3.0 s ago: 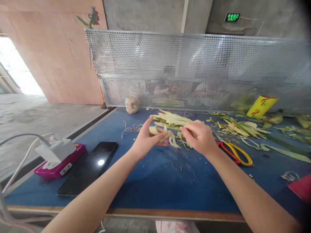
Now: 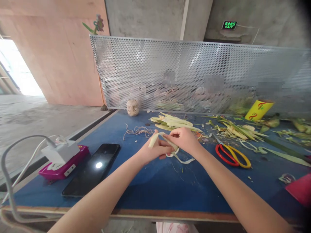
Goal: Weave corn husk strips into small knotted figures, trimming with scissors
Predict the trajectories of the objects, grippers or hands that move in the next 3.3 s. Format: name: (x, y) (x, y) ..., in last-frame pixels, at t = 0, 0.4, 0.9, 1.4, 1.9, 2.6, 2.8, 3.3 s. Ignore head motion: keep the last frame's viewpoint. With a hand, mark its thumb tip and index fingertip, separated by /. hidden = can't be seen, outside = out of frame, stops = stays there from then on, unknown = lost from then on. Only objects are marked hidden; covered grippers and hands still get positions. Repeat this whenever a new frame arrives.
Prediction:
knotted pale corn husk strips: (169, 145) (171, 148) (170, 144) (168, 156) (166, 153) (166, 145) (169, 144) (175, 144)
left hand: (176, 150)/(175, 149) (177, 143)/(175, 145) (171, 139)/(171, 141) (167, 151)/(166, 148) (163, 145)/(159, 129) (165, 142)/(148, 126) (169, 141)/(153, 129) (172, 144)/(158, 129)
right hand: (164, 137)/(172, 144) (164, 137)/(171, 144) (175, 134)/(184, 145) (171, 141)/(171, 154) (176, 162)/(177, 159) (193, 129)/(186, 130) (194, 130)/(183, 127) (177, 143)/(169, 136)

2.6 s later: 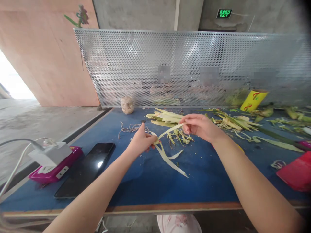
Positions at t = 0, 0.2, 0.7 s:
knotted pale corn husk strips: (159, 141) (163, 140) (169, 139)
left hand: (159, 138)/(142, 123) (162, 137)/(147, 125) (166, 140)/(152, 126)
right hand: (185, 123)/(179, 124) (186, 125)/(175, 122) (170, 138)/(162, 132)

